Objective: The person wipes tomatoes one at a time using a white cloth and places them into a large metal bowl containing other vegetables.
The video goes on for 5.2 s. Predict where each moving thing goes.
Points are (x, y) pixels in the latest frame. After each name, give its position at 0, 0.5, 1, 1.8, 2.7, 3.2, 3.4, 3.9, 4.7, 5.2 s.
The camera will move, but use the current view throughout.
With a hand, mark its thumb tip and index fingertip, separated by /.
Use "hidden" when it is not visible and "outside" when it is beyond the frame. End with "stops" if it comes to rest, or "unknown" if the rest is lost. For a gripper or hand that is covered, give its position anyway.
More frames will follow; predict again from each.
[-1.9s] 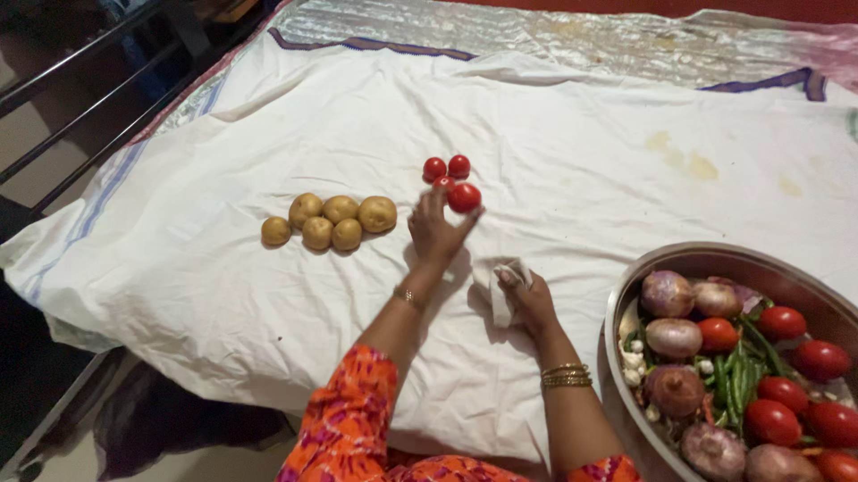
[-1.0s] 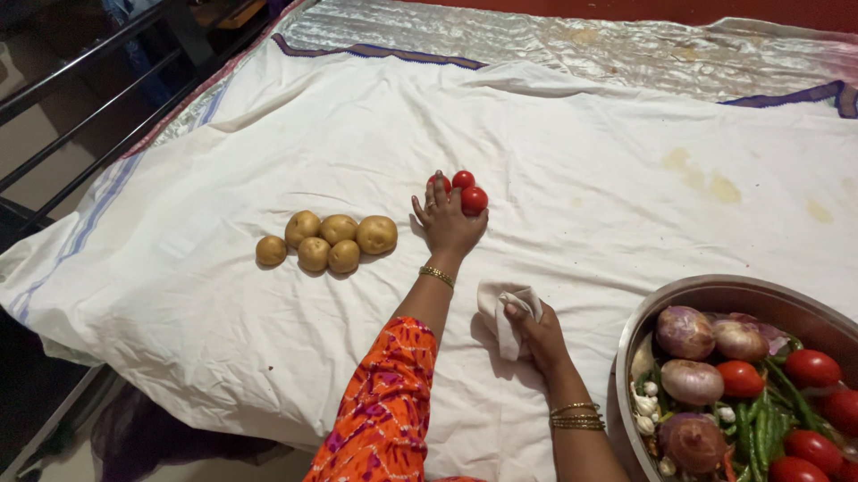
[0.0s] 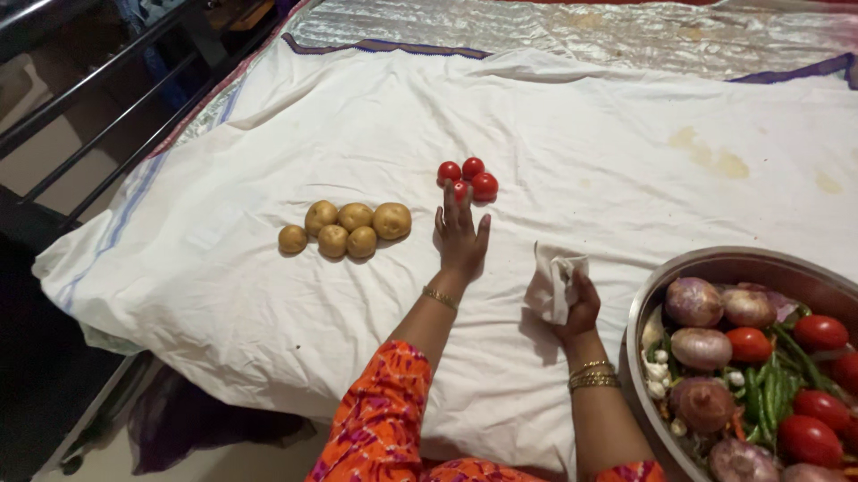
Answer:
small white cloth: (554, 281) (570, 295) (555, 297) (550, 300) (560, 291) (562, 274) (565, 277) (562, 300) (494, 337) (503, 326)
left hand: (489, 218)/(468, 186) (505, 330)/(501, 298) (500, 328)/(484, 290) (505, 316)/(488, 277) (498, 325)/(482, 285) (501, 334)/(485, 293) (502, 336)/(486, 294) (498, 333)/(490, 295) (475, 325)/(470, 316) (454, 315)/(428, 281)
right hand: (583, 273)/(562, 263) (604, 263)/(556, 261) (578, 262)/(561, 269) (574, 263)/(556, 276) (599, 263)/(563, 267) (616, 268)/(569, 246) (630, 279)/(573, 256) (593, 320)/(565, 303) (519, 348)/(525, 324) (556, 293)/(570, 281)

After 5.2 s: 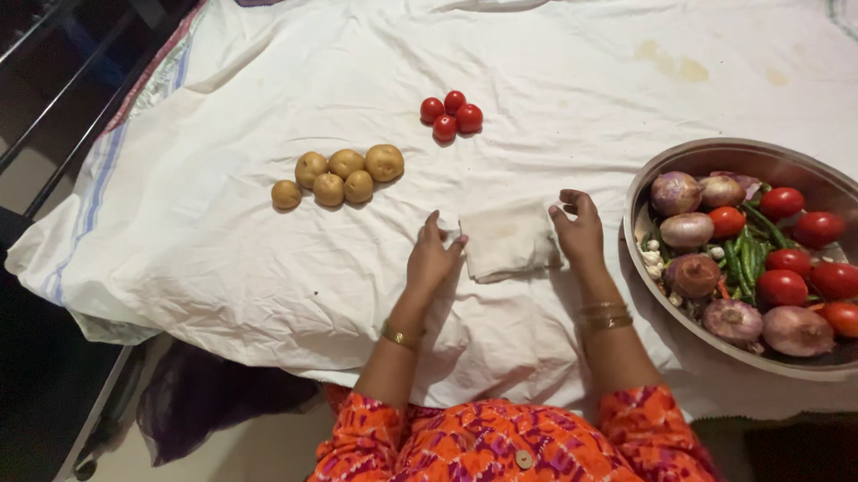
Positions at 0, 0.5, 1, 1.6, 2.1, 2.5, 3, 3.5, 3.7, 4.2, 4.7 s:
small white cloth: (508, 242) (526, 238) (503, 241) (501, 244) (480, 244) (478, 258) (451, 235) (459, 189) (461, 188) (467, 194) (474, 224)
red tomato: (782, 288) (782, 288) (782, 288) (782, 288) (782, 288) (782, 288) (797, 271) (480, 179) (476, 196) (477, 187) (475, 199)
left hand: (463, 236)/(434, 210) (521, 251)/(507, 218) (500, 262)/(472, 227) (493, 269)/(450, 232) (467, 235)/(438, 222) (463, 241)/(450, 235) (418, 212)/(439, 205) (436, 179)/(462, 169) (439, 180)/(452, 180) (467, 178)/(466, 167) (466, 176)/(479, 181)
right hand: (552, 207)/(563, 195) (483, 271)/(493, 228) (503, 252)/(546, 215) (528, 246)/(541, 236) (467, 294)/(470, 272) (669, 284)/(676, 260) (764, 284)/(797, 249) (473, 198)/(485, 166) (472, 210)/(484, 167) (486, 201)/(488, 181) (469, 208)/(485, 183)

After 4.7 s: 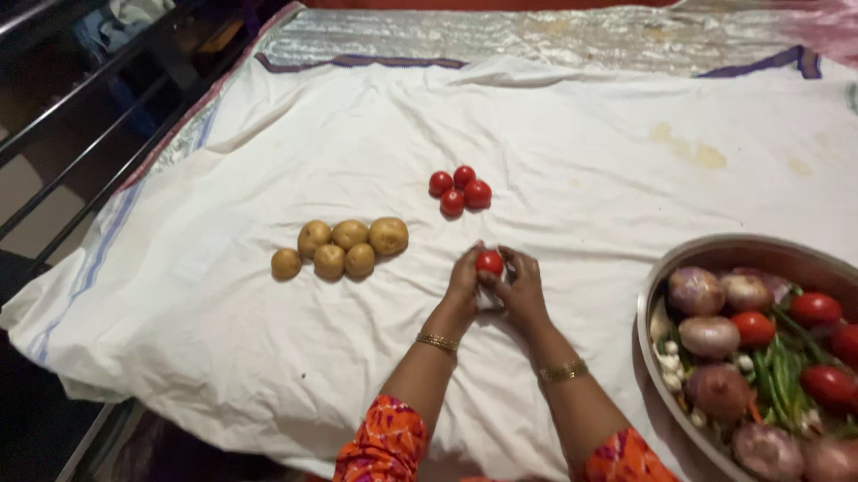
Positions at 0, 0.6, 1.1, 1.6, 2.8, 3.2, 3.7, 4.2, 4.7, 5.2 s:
small white cloth: (487, 289) (481, 307) (483, 251) (491, 283) (485, 260) (486, 255) (494, 243) (504, 219) (507, 237) (487, 270)
red tomato: (489, 264) (467, 306) (471, 238) (485, 264) (471, 242) (471, 239) (511, 249) (517, 238) (520, 261) (495, 279)
left hand: (480, 238)/(494, 243) (470, 272)/(488, 290) (465, 207)/(486, 213) (473, 240)/(510, 251) (452, 227)/(475, 225) (448, 225)/(468, 219) (489, 226)/(504, 240) (498, 220)/(517, 220) (489, 227)/(521, 245) (483, 268)/(505, 257)
right hand: (481, 275)/(501, 248) (489, 309)/(501, 280) (515, 231)/(505, 218) (566, 328)/(576, 325) (569, 392)/(570, 376) (538, 404)/(515, 388) (498, 257)/(506, 233) (521, 250)/(530, 214) (490, 268)/(529, 229) (491, 289)/(497, 263)

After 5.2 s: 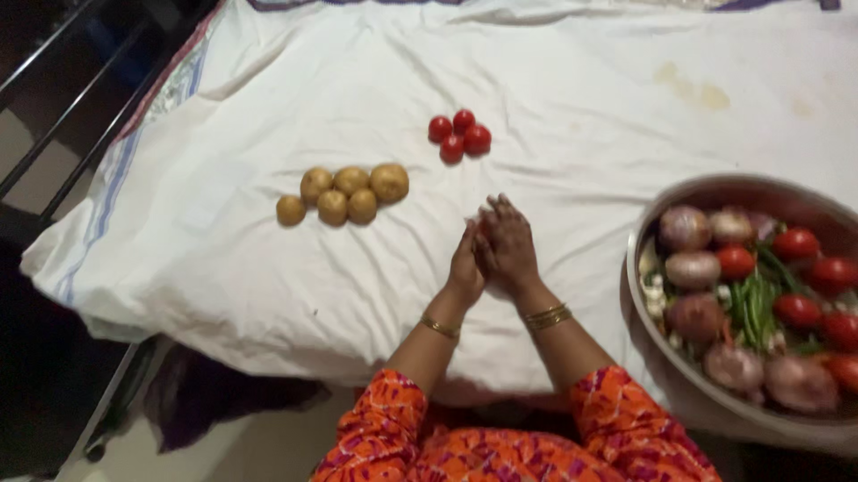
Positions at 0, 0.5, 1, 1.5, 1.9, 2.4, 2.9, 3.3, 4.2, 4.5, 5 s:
small white cloth: (473, 222) (480, 249) (480, 253) (477, 245) (482, 262) (481, 263) (484, 263) (486, 260) (483, 266) (483, 263) (488, 251)
red tomato: (481, 229) (497, 255) (502, 255) (488, 251) (505, 248) (488, 253) (497, 249) (508, 252) (491, 252) (493, 253) (481, 274)
left hand: (469, 220)/(489, 210) (493, 263)/(491, 240) (492, 262)/(492, 241) (493, 263)/(489, 239) (483, 255)/(488, 250) (490, 261)/(489, 250) (486, 263)/(491, 251) (491, 261)/(494, 251) (490, 266)/(488, 253) (483, 264)/(485, 247) (469, 250)/(487, 250)
right hand: (477, 237)/(481, 213) (485, 277)/(504, 235) (489, 276)/(519, 231) (497, 272)/(503, 238) (501, 266)/(516, 231) (499, 273)/(504, 234) (501, 269)/(519, 232) (501, 269)/(522, 242) (507, 273)/(515, 233) (504, 268)/(506, 239) (479, 295)/(485, 259)

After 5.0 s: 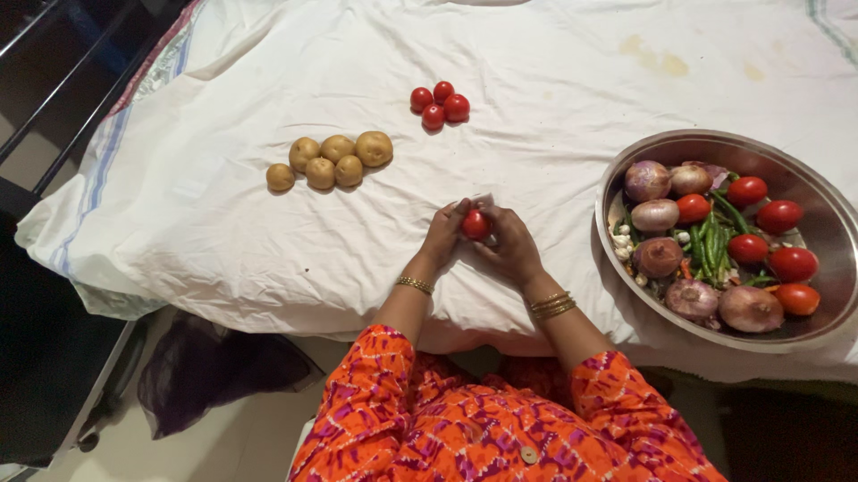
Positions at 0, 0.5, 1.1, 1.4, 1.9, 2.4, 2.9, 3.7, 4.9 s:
small white cloth: (483, 204) (464, 219) (475, 223) (474, 221) (484, 224) (482, 227) (480, 221) (479, 225) hidden
red tomato: (476, 224) (478, 223) (495, 213) (492, 218) (493, 211) (495, 218) (491, 221) (493, 210) (486, 214)
left hand: (465, 201)/(481, 204) (477, 215)/(489, 218) (480, 215)/(490, 219) (488, 226)/(490, 214) (479, 222)/(479, 197) (492, 231)/(481, 203) (497, 233)/(476, 196) (479, 220)/(473, 195) (494, 235)/(464, 195)
right hand: (474, 243)/(480, 207) (476, 242)/(489, 211) (490, 227)/(510, 197) (484, 235)/(502, 206) (496, 233)/(505, 200) (486, 233)/(506, 205) (481, 240)/(497, 209) (492, 229)/(501, 202) (483, 229)/(485, 202)

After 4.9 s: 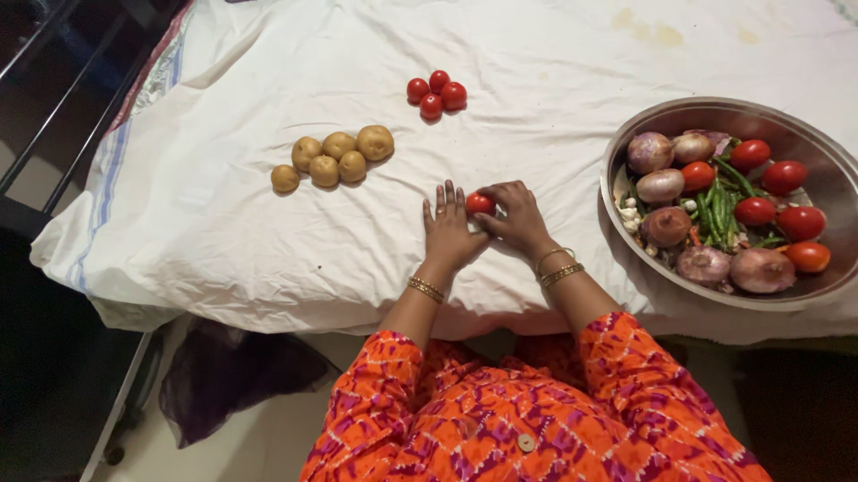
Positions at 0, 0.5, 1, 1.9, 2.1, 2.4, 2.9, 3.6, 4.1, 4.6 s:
right hand: (479, 221)/(479, 193) (479, 222)/(489, 197) (489, 201)/(492, 174) (487, 203)/(499, 177) (479, 223)/(483, 193) (479, 209)/(495, 182) (483, 214)/(489, 185) (469, 220)/(481, 199) (468, 220)/(478, 199) (467, 217)/(481, 190)

